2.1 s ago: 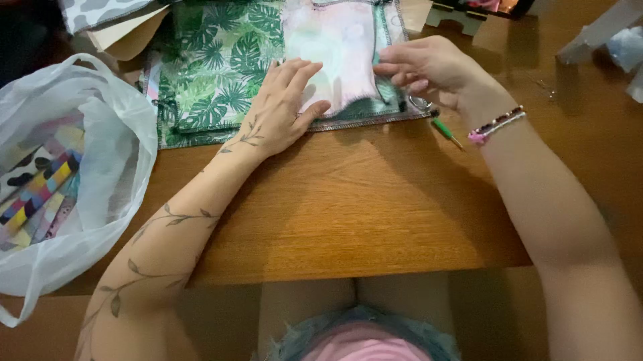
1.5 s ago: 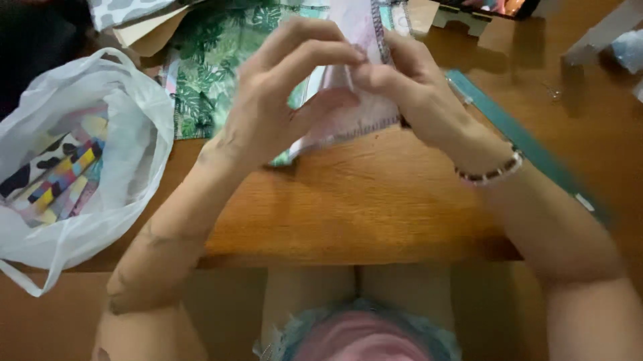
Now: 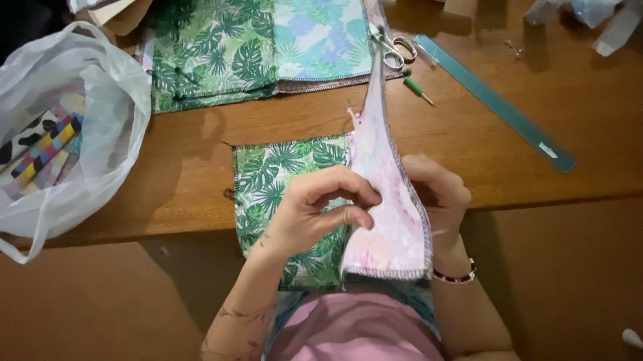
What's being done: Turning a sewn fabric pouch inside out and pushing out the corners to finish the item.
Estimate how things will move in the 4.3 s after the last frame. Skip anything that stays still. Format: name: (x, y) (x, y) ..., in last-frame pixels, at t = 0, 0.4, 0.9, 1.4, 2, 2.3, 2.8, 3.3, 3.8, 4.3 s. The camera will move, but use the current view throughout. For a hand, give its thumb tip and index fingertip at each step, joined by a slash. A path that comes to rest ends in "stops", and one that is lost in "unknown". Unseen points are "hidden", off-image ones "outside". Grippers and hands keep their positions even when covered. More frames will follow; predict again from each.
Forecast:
pink and green leaf-print fabric pouch: (337, 206) (338, 204) (332, 202) (331, 206) (307, 203) (296, 201) (275, 200) (280, 187) (282, 190) (292, 185)
left hand: (376, 220)/(375, 202) (374, 225)/(371, 209) (362, 206)/(360, 205) (360, 201)/(358, 205) (307, 201)/(322, 195) (276, 213)/(296, 204) (283, 216)/(302, 211) (324, 198)/(325, 196) (328, 187)/(321, 186) (284, 184)/(294, 190)
right hand: (383, 193)/(394, 178) (371, 213)/(388, 202) (375, 205)/(384, 197) (384, 191)/(390, 194) (350, 221)/(368, 191) (366, 200)/(361, 192) (336, 229)/(359, 214) (327, 209)/(339, 202) (353, 181)/(343, 187) (381, 165)/(371, 178)

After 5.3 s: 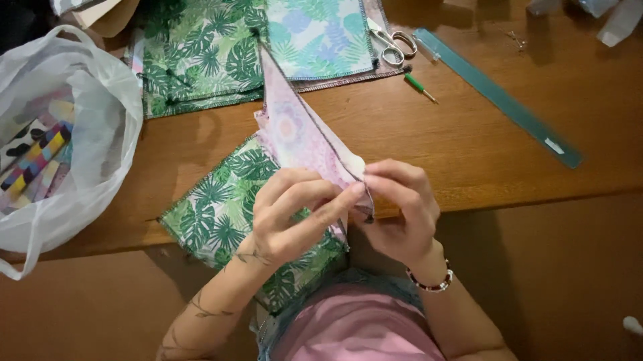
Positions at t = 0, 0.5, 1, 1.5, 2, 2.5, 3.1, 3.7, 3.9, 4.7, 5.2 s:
pink and green leaf-print fabric pouch: (271, 186) (264, 184) (263, 187) (270, 198) (270, 203) (261, 204) (258, 219) (290, 254) (299, 254) (287, 252) (277, 239)
left hand: (325, 208)/(359, 187) (332, 179)/(361, 173) (337, 182)/(365, 172) (350, 201)/(365, 188) (335, 235)/(366, 222) (321, 225)/(321, 211) (288, 243)/(295, 248) (337, 230)/(327, 207) (322, 233)/(317, 212) (326, 231)/(319, 226) (324, 230)/(321, 225)
right hand: (352, 194)/(366, 179) (369, 183)/(381, 178) (371, 191)/(379, 186) (359, 203)/(376, 197) (372, 230)/(375, 220) (343, 205)/(339, 202) (337, 228)/(332, 220) (347, 198)/(346, 201) (345, 206)/(348, 196) (338, 222)/(344, 222) (344, 227)/(340, 208)

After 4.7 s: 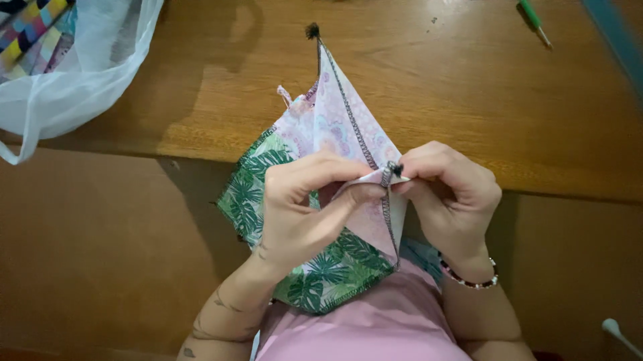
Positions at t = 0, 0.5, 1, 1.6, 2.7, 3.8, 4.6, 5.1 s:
pink and green leaf-print fabric pouch: (327, 201) (318, 184) (329, 175) (329, 184) (362, 265) (389, 279) (387, 285) (385, 291)
left hand: (382, 188)/(376, 180) (380, 186)/(380, 180) (406, 193)/(408, 185) (375, 194)/(375, 196) (381, 195)/(383, 188) (395, 241)/(392, 236) (402, 241)/(404, 235) (396, 243)/(395, 245)
right hand: (396, 179)/(400, 180) (407, 188)/(400, 163) (420, 178)/(427, 177) (402, 187)/(395, 170) (392, 204)/(394, 202) (423, 240)/(421, 244) (424, 247)/(429, 246) (421, 259)/(424, 256)

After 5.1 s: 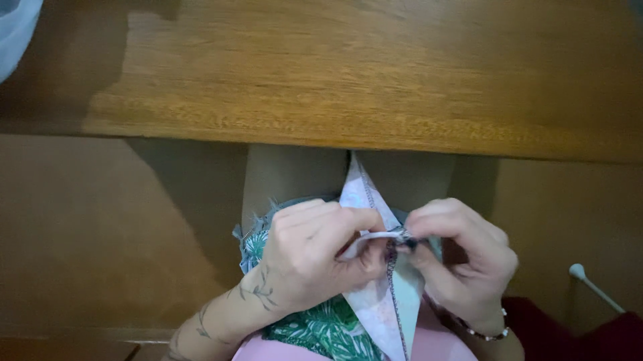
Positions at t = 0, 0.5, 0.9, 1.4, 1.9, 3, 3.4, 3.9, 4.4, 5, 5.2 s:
pink and green leaf-print fabric pouch: (367, 281) (375, 281) (379, 277) (382, 278) (376, 278) (376, 277) (374, 276) (370, 282) (367, 277) (375, 282) (374, 281)
left hand: (378, 227)/(377, 230) (390, 245)/(386, 244) (394, 254)/(388, 248) (392, 247)/(383, 244) (382, 244)/(380, 245) (420, 296)/(407, 259) (408, 290)/(413, 270) (408, 280)/(418, 265) (392, 247)/(397, 237) (405, 249)/(405, 239) (409, 256)/(409, 246)
right hand: (407, 244)/(410, 238) (410, 267)/(414, 248) (407, 248)/(411, 238) (405, 244)/(410, 241) (398, 268)/(411, 253) (414, 296)/(424, 268) (416, 301)/(423, 262) (402, 280)/(412, 250) (403, 251)/(419, 233) (415, 226)/(416, 215) (411, 228)/(416, 213)

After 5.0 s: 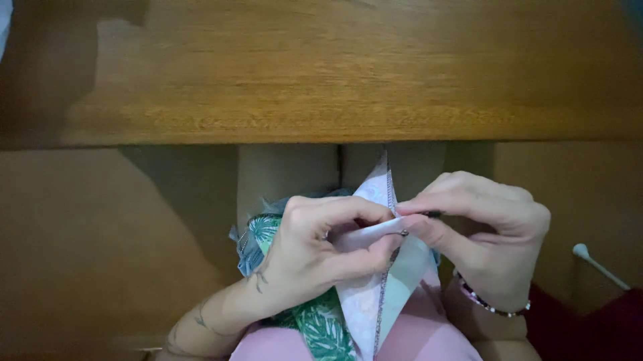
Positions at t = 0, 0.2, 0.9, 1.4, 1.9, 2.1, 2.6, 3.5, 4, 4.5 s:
pink and green leaf-print fabric pouch: (367, 276) (366, 275) (358, 269) (357, 265) (362, 276) (362, 271) (361, 269) (365, 263) stops
left hand: (395, 240)/(394, 230) (399, 247)/(399, 237) (376, 229)/(379, 217) (361, 228)/(367, 222) (382, 246)/(385, 237) (387, 242)/(381, 236) (392, 242)/(393, 237) (383, 225)/(381, 216) (378, 222)/(377, 211) (375, 223)/(371, 219)
right hand: (403, 217)/(404, 206) (400, 219)/(404, 204) (380, 236)/(381, 206) (393, 235)/(393, 227) (383, 248)/(379, 214) (388, 227)/(388, 215) (384, 233)/(383, 220) (382, 218)/(381, 203) (379, 211)/(383, 188) (394, 234)/(397, 227)

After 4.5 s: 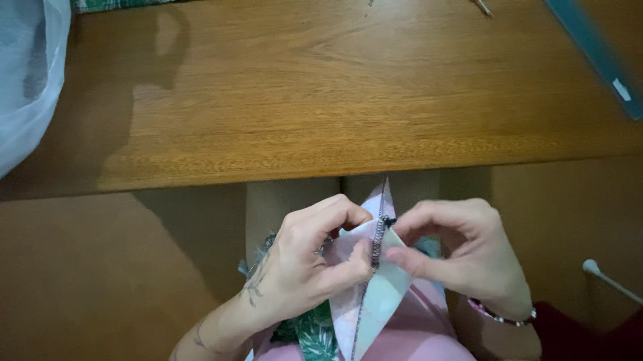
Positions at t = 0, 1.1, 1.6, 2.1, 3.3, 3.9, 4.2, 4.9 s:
left hand: (367, 244)/(364, 240) (363, 289)/(370, 280) (382, 263)/(378, 257) (385, 255)/(381, 246) (373, 235)/(368, 230) stops
right hand: (387, 254)/(390, 247) (391, 292)/(397, 281) (388, 257)/(391, 243) (403, 218)/(408, 205) outside (392, 252)/(398, 242) (391, 255)/(395, 246) (381, 277)/(391, 251)

